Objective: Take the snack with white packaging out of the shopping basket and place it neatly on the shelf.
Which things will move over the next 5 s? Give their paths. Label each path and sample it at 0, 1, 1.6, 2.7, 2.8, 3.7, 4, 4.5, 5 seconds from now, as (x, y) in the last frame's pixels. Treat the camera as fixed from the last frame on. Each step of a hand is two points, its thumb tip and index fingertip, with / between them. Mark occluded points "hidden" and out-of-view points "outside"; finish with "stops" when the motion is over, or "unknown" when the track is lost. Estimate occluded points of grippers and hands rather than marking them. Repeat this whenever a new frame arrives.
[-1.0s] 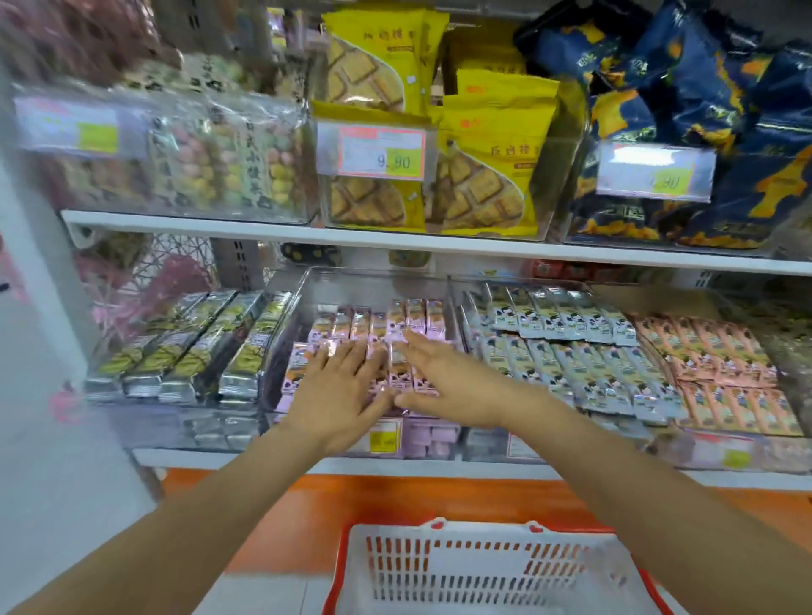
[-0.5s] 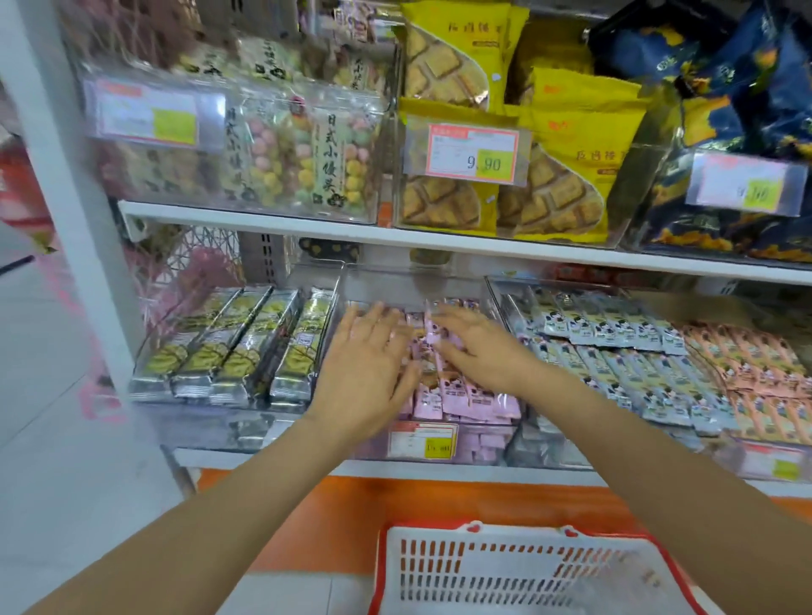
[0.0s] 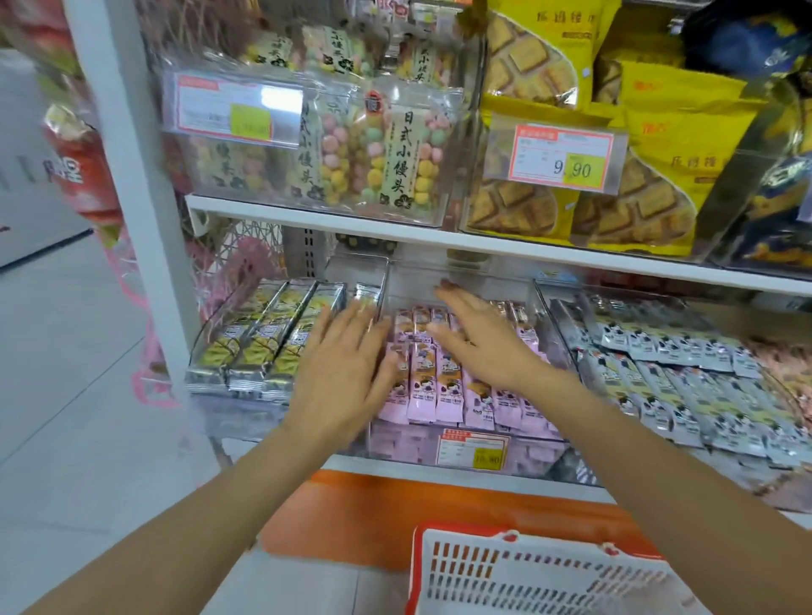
left hand: (390, 348)/(381, 326) (313, 382)/(313, 346) (258, 373)/(246, 313) (274, 385)/(276, 372) (274, 386)/(275, 373) (244, 387)/(267, 327) (254, 392)/(275, 335) (284, 396)/(289, 358) (290, 393)/(296, 360)
right hand: (426, 322)/(432, 285) (313, 392)/(325, 325) (286, 395)/(312, 326) (290, 392)/(306, 333) (296, 394)/(307, 334) (297, 393)/(303, 331) (295, 392)/(301, 329) (286, 395)/(309, 339) (292, 395)/(318, 335)

